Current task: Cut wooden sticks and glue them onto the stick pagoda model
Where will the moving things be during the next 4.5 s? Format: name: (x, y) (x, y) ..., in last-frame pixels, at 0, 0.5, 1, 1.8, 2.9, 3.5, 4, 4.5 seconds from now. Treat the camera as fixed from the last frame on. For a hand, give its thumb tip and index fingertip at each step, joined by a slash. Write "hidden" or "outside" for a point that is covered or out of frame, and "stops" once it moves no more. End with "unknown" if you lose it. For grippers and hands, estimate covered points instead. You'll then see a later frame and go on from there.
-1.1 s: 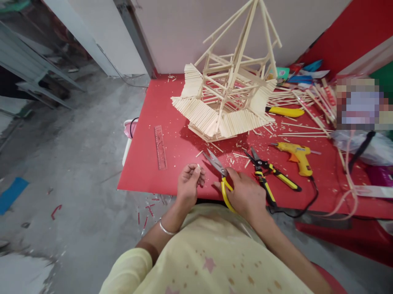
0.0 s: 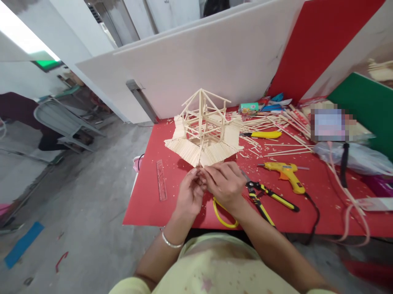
yellow-handled scissors: (219, 207) (219, 207) (219, 207) (219, 207) (203, 209) (203, 209) (207, 212) (218, 202)
short wooden stick piece: (200, 167) (200, 165) (200, 164) (207, 184) (187, 191) (186, 192) (188, 194) (191, 194)
left hand: (197, 170)/(199, 171) (197, 167)/(199, 170) (197, 167)/(198, 170) (206, 184)/(203, 186) (190, 193)/(194, 194) (191, 194)/(195, 196) (194, 198)/(197, 202) (191, 195)/(194, 198)
right hand: (207, 173)/(206, 168) (205, 171)/(204, 165) (206, 171)/(205, 163) (209, 191)/(204, 188) (210, 213)/(210, 194) (209, 213)/(207, 196) (210, 216)/(211, 202) (222, 206)/(221, 191)

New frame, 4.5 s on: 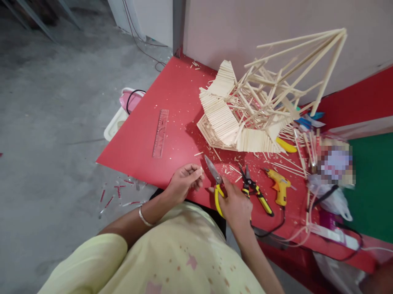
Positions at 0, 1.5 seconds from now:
yellow-handled scissors: (218, 185) (239, 200)
short wooden stick piece: (201, 169) (240, 147)
left hand: (203, 170)/(200, 173) (244, 150)/(232, 154)
right hand: (218, 189)/(223, 176) (240, 158)/(242, 151)

